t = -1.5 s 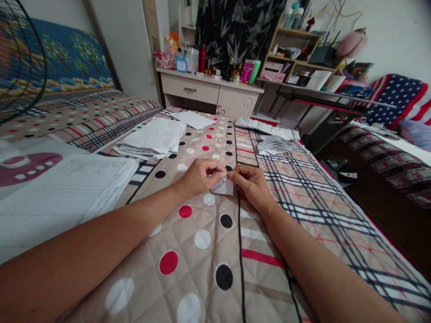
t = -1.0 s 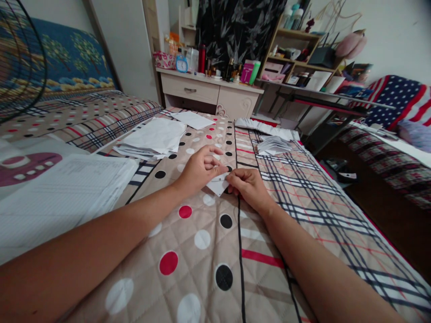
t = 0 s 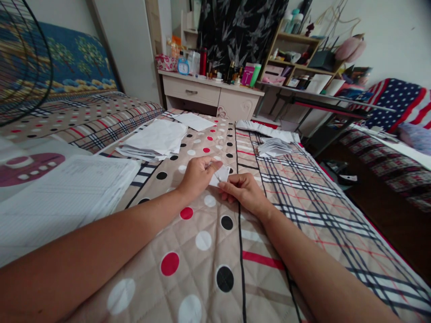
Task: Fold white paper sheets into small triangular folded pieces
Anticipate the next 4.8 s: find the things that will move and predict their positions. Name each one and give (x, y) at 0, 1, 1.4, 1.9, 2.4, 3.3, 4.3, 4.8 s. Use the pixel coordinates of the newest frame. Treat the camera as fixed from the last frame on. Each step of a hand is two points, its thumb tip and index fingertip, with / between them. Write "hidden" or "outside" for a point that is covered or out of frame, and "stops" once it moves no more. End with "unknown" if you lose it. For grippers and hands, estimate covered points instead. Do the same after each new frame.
small folded white paper piece: (221, 175) (225, 177) (226, 176) (227, 174) (228, 173) (226, 173) (224, 184) (225, 168)
left hand: (224, 162)/(220, 171) (225, 168)/(220, 179) (228, 173)/(227, 172) (222, 170)/(224, 171) (209, 172)/(216, 174) (221, 175)/(217, 173) (222, 175)/(217, 178) (232, 174)/(221, 179)
right hand: (216, 184)/(221, 196) (230, 172)/(232, 171) (232, 172)/(231, 174) (233, 174)/(231, 175) (244, 170)/(240, 169) (234, 172)/(236, 175) (227, 177)/(231, 186) (233, 168)/(234, 179)

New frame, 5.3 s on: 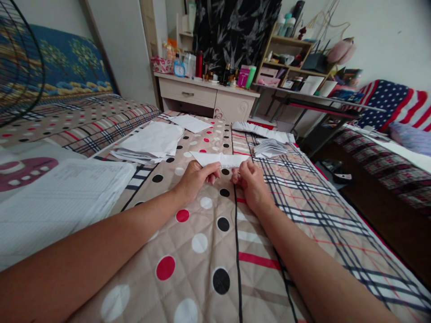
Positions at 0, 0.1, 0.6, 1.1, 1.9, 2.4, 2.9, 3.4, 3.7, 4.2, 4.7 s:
small folded white paper piece: (221, 161) (225, 162) (228, 166) (229, 167) (231, 162) (221, 156) (222, 169) (227, 169) (270, 156) (262, 151) hidden
left hand: (221, 163)/(218, 176) (225, 166)/(220, 181) (225, 167)/(219, 184) (221, 164)/(211, 180) (214, 157)/(217, 167) (210, 160)/(214, 155) (217, 172)/(223, 167) (217, 174)/(222, 162) (216, 174)/(221, 164) (217, 175)/(224, 166) (215, 171)/(220, 165)
right hand: (239, 161)/(237, 170) (224, 168)/(226, 178) (231, 166)/(229, 178) (233, 166)/(233, 179) (244, 167)/(246, 161) (245, 172)/(242, 156) (236, 175)/(229, 173) (244, 169)/(236, 169) (278, 159)/(273, 157) (261, 158)/(261, 156) (224, 175)/(220, 171)

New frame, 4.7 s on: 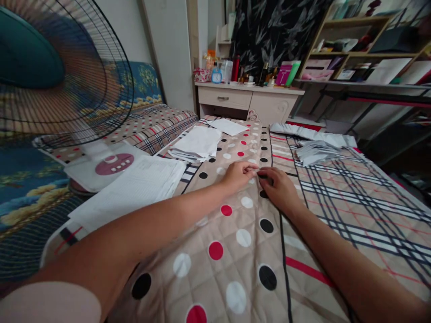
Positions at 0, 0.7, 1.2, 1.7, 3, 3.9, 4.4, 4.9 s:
white printed paper sheet: (135, 190) (135, 190) (135, 190) (135, 190) (135, 190) (142, 191) (144, 192) (260, 211)
left hand: (255, 174)/(260, 169) (168, 181)/(157, 179) unknown
right hand: (264, 179)/(259, 175) (263, 178)/(258, 175) (263, 178)/(258, 176) (263, 179)/(258, 176) (262, 179)/(258, 176) (263, 180)/(258, 176) (252, 184)/(254, 166) (294, 224)/(279, 219)

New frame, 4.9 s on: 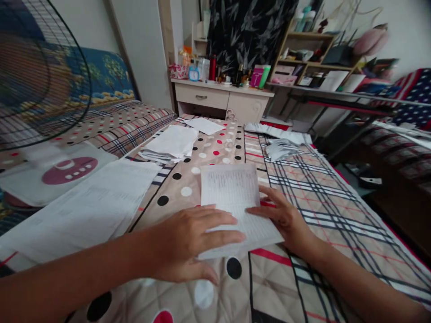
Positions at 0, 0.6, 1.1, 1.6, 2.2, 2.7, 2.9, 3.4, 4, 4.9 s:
white printed paper sheet: (232, 206) (237, 193) (233, 187) (237, 177) (238, 179) (236, 192) (241, 192) stops
left hand: (220, 276)/(242, 235) (222, 204)/(220, 205) (223, 187)/(217, 183) (232, 173)/(227, 170) (224, 172)/(217, 181) (224, 171)/(222, 170) (230, 179)/(225, 171) (229, 179)/(224, 178) (227, 178)/(223, 177) (226, 174)/(220, 171)
right hand: (260, 215)/(247, 212) (263, 204)/(262, 211) (254, 192)/(260, 196) (255, 184)/(260, 189) (263, 185)/(260, 187) (262, 186)/(261, 189) (267, 184)/(267, 186) (270, 182)/(271, 182) (270, 183)/(276, 185) (271, 182)/(279, 186)

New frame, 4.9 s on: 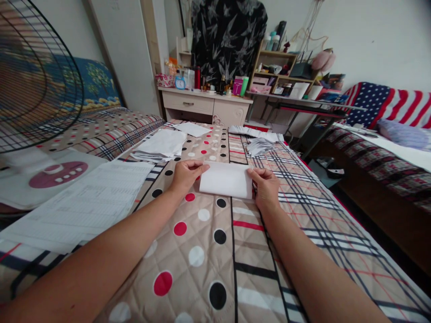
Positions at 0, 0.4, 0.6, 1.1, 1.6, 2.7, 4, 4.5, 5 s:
left hand: (211, 166)/(206, 165) (210, 166)/(205, 166) (210, 167)/(205, 166) (211, 167)/(204, 167) (211, 167)/(203, 167) (210, 168)/(200, 162) (208, 178)/(208, 172) (221, 177)/(216, 174) (224, 187)/(215, 179)
right hand: (247, 170)/(254, 173) (247, 170)/(254, 173) (247, 170)/(254, 173) (246, 170)/(254, 174) (246, 171)/(254, 175) (246, 171)/(256, 171) (238, 178)/(242, 176) stops

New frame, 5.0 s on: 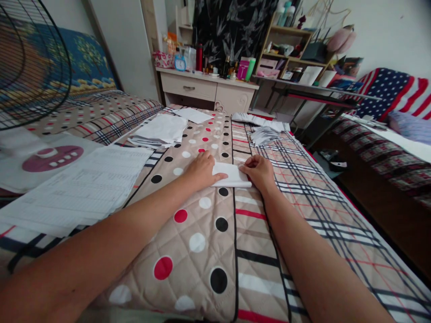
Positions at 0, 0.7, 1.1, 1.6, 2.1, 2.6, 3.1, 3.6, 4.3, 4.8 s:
white printed paper sheet: (228, 175) (227, 175) (228, 176) (229, 176) (234, 176) (227, 176) (222, 173) (232, 174) (217, 171) (223, 176)
left hand: (227, 176)/(217, 167) (223, 182)/(222, 166) (234, 187)/(222, 163) (223, 175)/(226, 156) (222, 181)/(225, 165) (222, 177)/(221, 162) (239, 212)/(233, 179) (213, 212)/(218, 178) (259, 192)/(245, 167) (214, 179)/(211, 160)
right hand: (241, 167)/(246, 166) (241, 167)/(246, 165) (244, 163)/(249, 162) (198, 156)/(202, 146) (213, 162)/(217, 152) (233, 189)/(235, 171) (240, 189)/(239, 172) (195, 182)/(206, 160) (240, 182)/(239, 166) (234, 176)/(236, 161)

